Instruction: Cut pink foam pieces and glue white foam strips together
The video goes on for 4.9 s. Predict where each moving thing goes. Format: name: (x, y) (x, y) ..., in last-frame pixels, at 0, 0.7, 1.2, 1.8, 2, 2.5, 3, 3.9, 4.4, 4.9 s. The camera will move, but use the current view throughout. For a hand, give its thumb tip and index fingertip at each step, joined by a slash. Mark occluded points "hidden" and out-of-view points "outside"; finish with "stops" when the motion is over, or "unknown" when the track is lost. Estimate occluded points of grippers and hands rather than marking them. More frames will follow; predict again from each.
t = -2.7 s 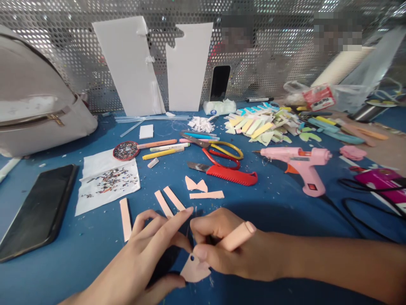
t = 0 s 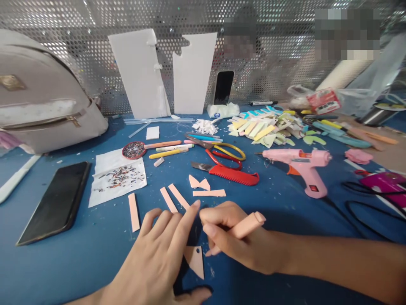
pink marker pen: (239, 231) (240, 228) (233, 241) (234, 237) (235, 240) (233, 236) (232, 233) (232, 239) (232, 237) (240, 225)
pink foam triangle with hole: (195, 259) (188, 257) (187, 255) (188, 255) (188, 254) (188, 254) (188, 255) (188, 255) (188, 255) (153, 189)
left hand: (205, 279)/(197, 203) (187, 258)/(193, 205) (182, 254)/(188, 204) (179, 256)/(188, 206) (179, 256)/(188, 206) (179, 256)/(189, 207) (180, 255)/(189, 206) (180, 257)/(189, 206) (180, 255)/(189, 207) (150, 193)/(141, 145)
right hand: (198, 227)/(221, 245) (202, 224)/(226, 241) (200, 237)/(215, 243) (201, 232)/(222, 239) (200, 233)/(221, 241) (196, 235)/(218, 241) (195, 236)/(221, 240) (195, 245)/(215, 247) (195, 243)/(218, 245) (204, 219)/(220, 233)

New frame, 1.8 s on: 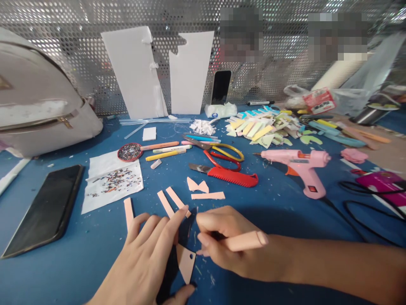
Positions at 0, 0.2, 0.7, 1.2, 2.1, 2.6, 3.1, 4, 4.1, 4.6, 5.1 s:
pink marker pen: (235, 244) (236, 246) (233, 242) (232, 239) (233, 246) (232, 244) (240, 232) (236, 229) (237, 230) (247, 237) (265, 233)
pink foam triangle with hole: (187, 263) (186, 262) (186, 262) (186, 262) (186, 262) (187, 262) (149, 194) (150, 204) stops
pink foam strip: (129, 215) (129, 215) (129, 215) (129, 215) (129, 215) (129, 215) (129, 215) (129, 215) (129, 215) (138, 235) (195, 268)
left hand: (178, 264)/(186, 211) (177, 263)/(186, 211) (177, 263)/(187, 212) (178, 262)/(187, 211) (178, 264)/(187, 211) (178, 262)/(187, 212) (145, 198)/(135, 148) (133, 205)/(124, 157) (134, 221)/(120, 166) (145, 243)/(126, 184) outside/(198, 214)
right hand: (200, 239)/(222, 246) (199, 240)/(221, 247) (195, 242)/(218, 248) (193, 243)/(221, 247) (193, 253)/(214, 254) (193, 252)/(218, 252) (202, 227)/(220, 240) (200, 221)/(222, 236) (200, 221)/(221, 237) (208, 234)/(217, 242) (246, 219)/(232, 223)

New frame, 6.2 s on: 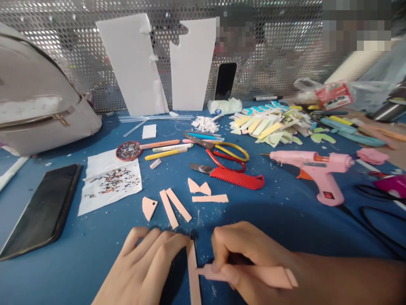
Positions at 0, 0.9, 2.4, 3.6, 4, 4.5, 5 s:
pink marker pen: (249, 274) outside (255, 304) outside outside outside (251, 288)
right hand: (216, 265)/(232, 275) (221, 304)/outside outside outside outside outside (215, 278)/(231, 282)

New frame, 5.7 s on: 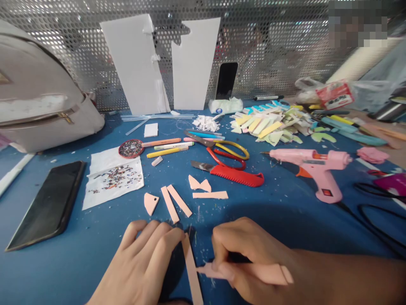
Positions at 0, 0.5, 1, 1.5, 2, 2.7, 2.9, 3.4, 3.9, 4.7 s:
pink marker pen: (246, 272) (248, 276) (253, 281) (241, 245) (245, 258) (244, 254) (242, 245) (248, 241) (248, 245) (246, 271)
pink foam strip: (192, 270) (192, 270) (192, 269) (194, 270) (194, 269) (193, 269) (193, 269) (188, 266) (185, 270) (190, 283)
left hand: (196, 299)/(182, 238) (197, 293)/(182, 237) (199, 298)/(183, 237) (198, 304)/(188, 225) (197, 302)/(190, 225) (197, 300)/(191, 225) (195, 297)/(190, 225) (183, 293)/(190, 218) outside/(187, 217) (168, 256)/(189, 213)
right hand: (219, 265)/(232, 274) (216, 269)/(231, 277) (220, 277)/(241, 288) (211, 240)/(232, 251) (211, 249)/(233, 259) (211, 241)/(237, 251) (210, 240)/(237, 250) (221, 222)/(243, 244) (219, 226)/(241, 248) (221, 296)/(231, 291)

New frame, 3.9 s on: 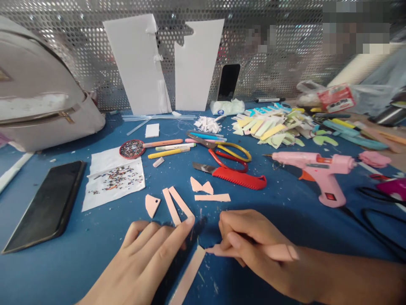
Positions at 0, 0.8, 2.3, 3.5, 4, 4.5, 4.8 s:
pink marker pen: (254, 252) (251, 279) (250, 274) (245, 282) (254, 280) (253, 276) (251, 274)
pink foam strip: (188, 276) (193, 289) (194, 291) (192, 290) (193, 291) (159, 251) (128, 220)
left hand: outside/(191, 221) (170, 260)/(192, 217) (171, 260)/(192, 219) (169, 260)/(193, 218) (170, 262)/(193, 218) (135, 229)/(142, 179) (113, 201)/(116, 157)
right hand: (224, 231)/(246, 254) outside/(235, 298) (222, 280)/(238, 284) outside outside/(243, 299) (236, 262)/(241, 285) (234, 270)/(239, 283)

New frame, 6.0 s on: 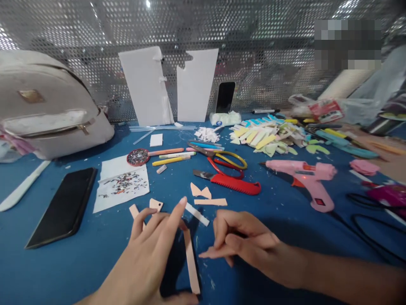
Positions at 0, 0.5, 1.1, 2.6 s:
pink marker pen: (240, 247) (235, 261) (236, 263) (262, 235)
pink foam strip: (192, 261) (192, 261) (192, 261) (171, 225)
left hand: (182, 276)/(182, 199) (199, 292)/(185, 203) (199, 286)/(185, 202) (179, 202)/(183, 210)
right hand: (217, 236)/(224, 253) (209, 268)/(216, 271) (210, 267)/(216, 271) (244, 212)/(234, 235)

